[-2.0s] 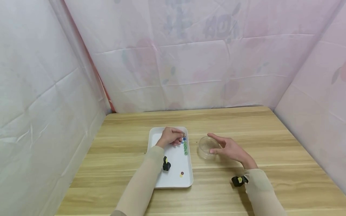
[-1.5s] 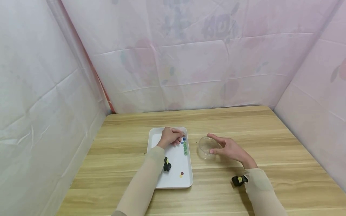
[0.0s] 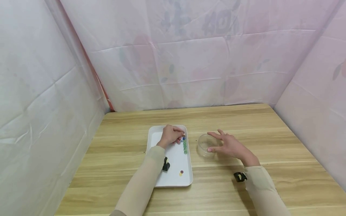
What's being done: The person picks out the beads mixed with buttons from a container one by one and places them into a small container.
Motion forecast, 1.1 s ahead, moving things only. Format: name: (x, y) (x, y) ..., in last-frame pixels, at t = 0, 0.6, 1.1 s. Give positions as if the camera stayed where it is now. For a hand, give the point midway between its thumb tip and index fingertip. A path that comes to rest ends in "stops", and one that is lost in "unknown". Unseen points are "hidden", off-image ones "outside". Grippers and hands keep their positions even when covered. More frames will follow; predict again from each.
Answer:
brown bead: hidden (183, 132) (184, 125)

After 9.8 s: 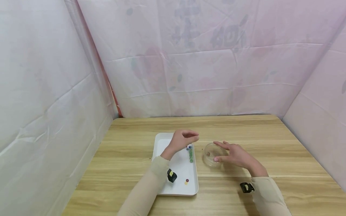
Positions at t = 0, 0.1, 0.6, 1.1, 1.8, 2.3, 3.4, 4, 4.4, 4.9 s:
blue bead: (190, 146) (190, 146) (190, 146) (190, 146) (190, 146) (190, 146) (190, 146) (189, 145) (190, 144) (190, 139)
left hand: (202, 138) (199, 136) (194, 138) (192, 142) (193, 148) (193, 149) (193, 149) (193, 149) (193, 146) (194, 140)

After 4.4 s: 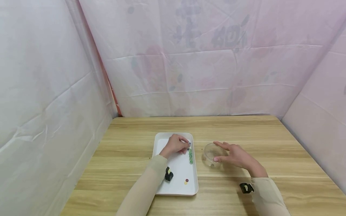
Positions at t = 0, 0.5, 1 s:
blue bead: (190, 144) (191, 139) (195, 135)
left hand: (193, 146) (194, 140) (199, 138)

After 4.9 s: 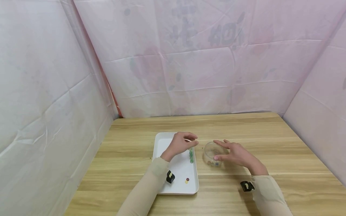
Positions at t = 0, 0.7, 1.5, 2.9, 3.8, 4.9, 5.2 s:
left hand: (202, 142) (198, 141) (195, 144) (196, 149) (195, 150) stops

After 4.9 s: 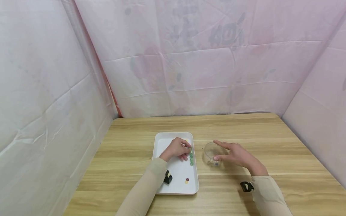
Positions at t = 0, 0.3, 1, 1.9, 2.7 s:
green glass marble: (190, 150) (190, 150) (190, 150) (190, 150) (193, 140)
left hand: (195, 152) (194, 152) (194, 151) (194, 144) (197, 141)

